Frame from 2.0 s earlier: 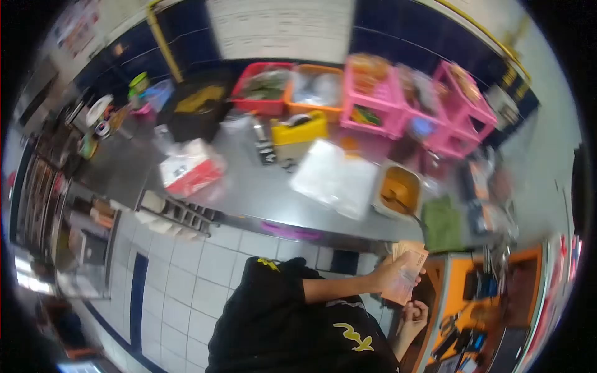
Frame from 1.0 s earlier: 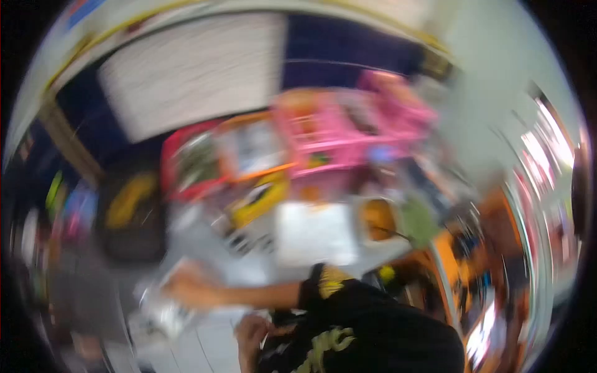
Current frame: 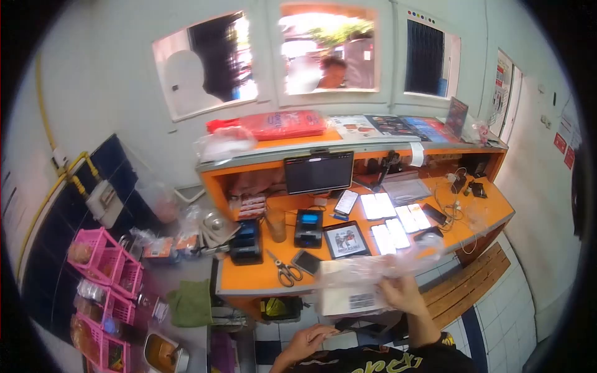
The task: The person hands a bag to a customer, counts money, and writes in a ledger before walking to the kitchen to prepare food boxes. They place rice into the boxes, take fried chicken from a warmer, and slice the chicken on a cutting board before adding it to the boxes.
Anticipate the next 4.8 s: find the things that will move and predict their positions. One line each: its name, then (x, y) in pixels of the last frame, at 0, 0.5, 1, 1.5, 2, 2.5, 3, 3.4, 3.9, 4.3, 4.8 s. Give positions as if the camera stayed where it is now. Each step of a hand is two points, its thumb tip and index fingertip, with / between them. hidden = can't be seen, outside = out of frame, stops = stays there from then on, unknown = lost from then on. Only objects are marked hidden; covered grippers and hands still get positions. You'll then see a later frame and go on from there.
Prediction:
stack of banknotes: (323, 333) (337, 258) (316, 216) (309, 212) (311, 211) (299, 217) (313, 205) (381, 240) (493, 312) (507, 279) (513, 229)
red and white food box in a clear bag: (354, 284) (408, 250) (400, 195) (393, 190) (395, 155) (347, 113) (335, 103) (340, 107) stops
left hand: (324, 335)/(333, 329) (343, 260)/(345, 256) (325, 215)/(326, 213) (315, 207)/(318, 208) (317, 208)/(320, 210) (307, 213)/(309, 216) (329, 205)/(328, 208) (386, 238)/(384, 240) (497, 302)/(494, 292) (510, 272)/(504, 266) (514, 222)/(509, 221)
right hand: (376, 281)/(378, 267) (435, 240)/(441, 229) (429, 163)/(430, 172) (424, 159)/(426, 162) (412, 116)/(418, 113) (341, 84)/(341, 84) (355, 101)/(362, 91) (385, 252)/(391, 240) (493, 327)/(490, 324) (514, 301)/(511, 298) (535, 228)/(534, 228)

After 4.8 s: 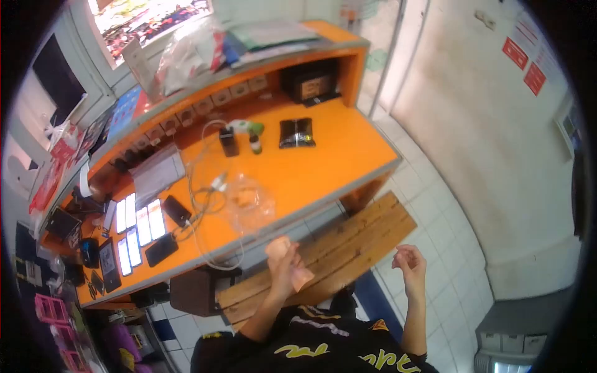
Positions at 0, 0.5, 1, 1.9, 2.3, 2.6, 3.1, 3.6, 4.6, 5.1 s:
stack of banknotes: (288, 263) (314, 216) (296, 240) (159, 295) (149, 282) (152, 282) (152, 283) (158, 278) (174, 267) (174, 267)
clear plastic sleeve of papers: (157, 173) (157, 173) (157, 173) (152, 180) (166, 178) (167, 182) (135, 204) (260, 176) (265, 36) (261, 32)
crumpled white and red plastic bag: (189, 59) (189, 59) (189, 59) (189, 59) (189, 59) (189, 59) (189, 59) (189, 59) (189, 59) (180, 47)
left hand: (294, 247)/(288, 238) (306, 202)/(296, 206) (286, 229)/(273, 240) (155, 286)/(155, 293) (147, 275)/(147, 286) (150, 277)/(150, 285) (149, 276)/(148, 286) (169, 274)/(168, 281) (171, 260)/(170, 269) (170, 260)/(169, 269)
right hand: (400, 252)/(398, 248) (312, 32)/(310, 26) (193, 74)/(176, 55) (151, 162)/(144, 163) (148, 159)/(144, 157) (145, 159)/(146, 154) (135, 172)/(128, 170) (230, 123)/(225, 113) (238, 22)/(234, 15) (182, 78)/(177, 76)

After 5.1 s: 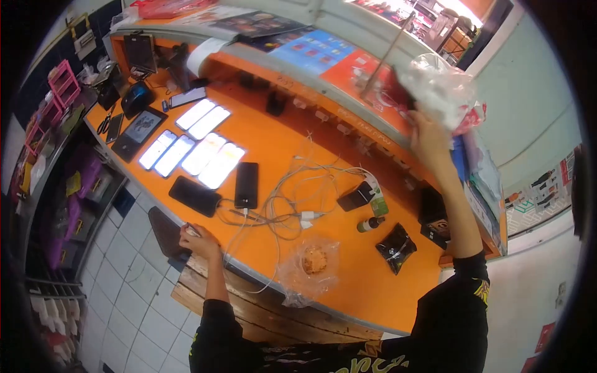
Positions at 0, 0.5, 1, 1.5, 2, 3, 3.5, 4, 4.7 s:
stack of banknotes: (191, 231) (191, 232) (193, 233) (210, 230) (311, 325) (347, 318) (335, 346) (318, 366) (314, 359)
red ledger book: hidden (402, 100) (443, 88) (453, 330) (390, 333) (364, 289) (359, 305) (331, 308) (332, 311)
dark purple pen: hidden hidden hidden hidden (318, 322) (378, 320) (390, 322) (339, 343) (386, 329)
crumpled white and red plastic bag: (442, 91) (442, 85) (476, 85) (476, 85) hidden hidden hidden hidden hidden
left hand: (194, 223)/(184, 226) (194, 224)/(185, 227) (203, 232)/(190, 227) (219, 231)/(215, 229) (316, 324)/(310, 311) (342, 315)/(353, 307) (339, 335)/(336, 336) (319, 354)/(317, 351) (319, 352)/(312, 348)
right hand: (415, 124)/(412, 113) (417, 126)/(415, 104) (462, 105)/(460, 88) (480, 324)/(481, 314) (378, 354)/(380, 353) (375, 319)/(378, 315) (377, 320)/(389, 316) (333, 343)/(340, 330) (392, 327)/(394, 317)

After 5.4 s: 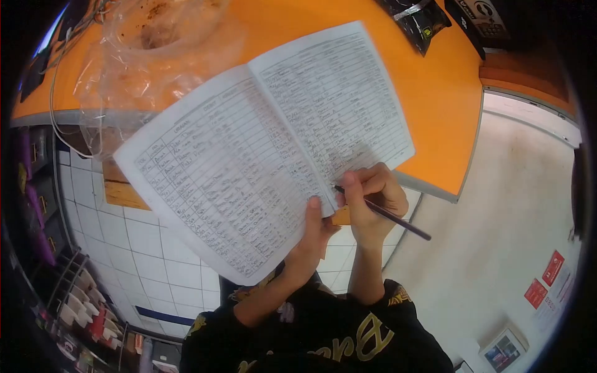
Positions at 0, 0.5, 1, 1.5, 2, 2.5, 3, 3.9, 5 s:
dark purple pen: (383, 213) (379, 203) (380, 204) (384, 203) (382, 200) (387, 200) (394, 191) stops
right hand: (347, 177)/(356, 196) (346, 166)/(353, 189) (350, 168)/(356, 191) (358, 168)/(360, 189) (354, 166)/(358, 189) (355, 161)/(365, 183) (341, 160)/(358, 180) (353, 157)/(364, 179) (360, 154)/(368, 179)

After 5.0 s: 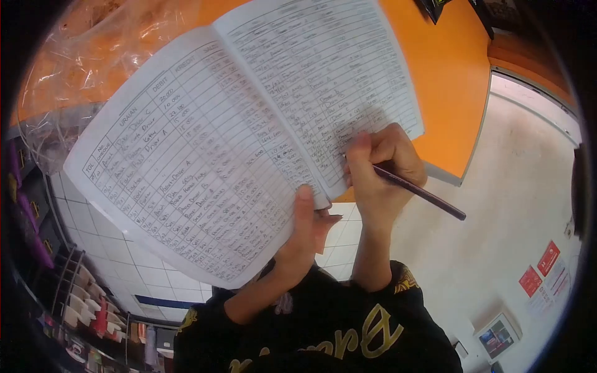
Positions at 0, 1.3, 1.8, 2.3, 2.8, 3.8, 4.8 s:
stack of banknotes: (323, 231) (324, 230) (312, 240) (307, 242) (318, 237) (314, 239) (323, 235)
red ledger book: (267, 117) (266, 118) (253, 124) (247, 127) (261, 121) (254, 123) (265, 120)
dark purple pen: (408, 186) (419, 170) (411, 179) (410, 186) (421, 177) (429, 166) (434, 163)
left hand: (307, 189)/(309, 182) (306, 189)/(303, 181) (290, 198)/(289, 186) (287, 200)/(285, 190) (299, 192)/(301, 186) (295, 195)/(297, 186) (304, 195)/(305, 183)
right hand: (362, 135)/(371, 166) (365, 131)/(382, 154) (356, 136)/(370, 161) (360, 134)/(370, 164) (388, 123)/(396, 155) (386, 114)/(399, 144) (398, 114)/(407, 144)

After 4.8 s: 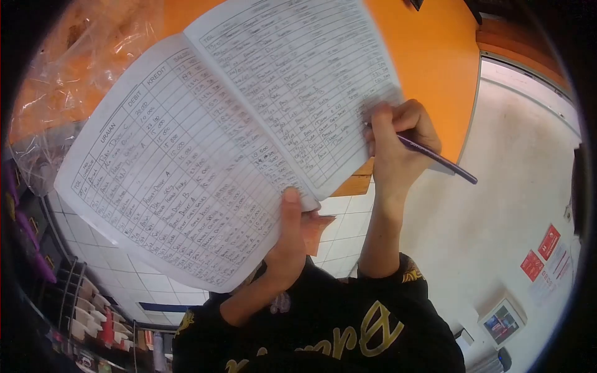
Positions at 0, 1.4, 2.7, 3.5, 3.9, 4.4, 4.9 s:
stack of banknotes: (313, 232) (299, 277) (248, 78) hidden hidden hidden hidden
red ledger book: (247, 120) (239, 135) (339, 90) (301, 106) hidden hidden hidden
dark purple pen: (424, 152) (463, 154) hidden hidden hidden hidden hidden
left hand: (291, 193)/(293, 180) (296, 241)/(302, 236) (236, 321)/(212, 282) (295, 105)/(265, 71) unknown
right hand: (383, 104)/(395, 134) (405, 74)/(425, 96) (320, 103)/(324, 87) (377, 112)/(391, 76) unknown

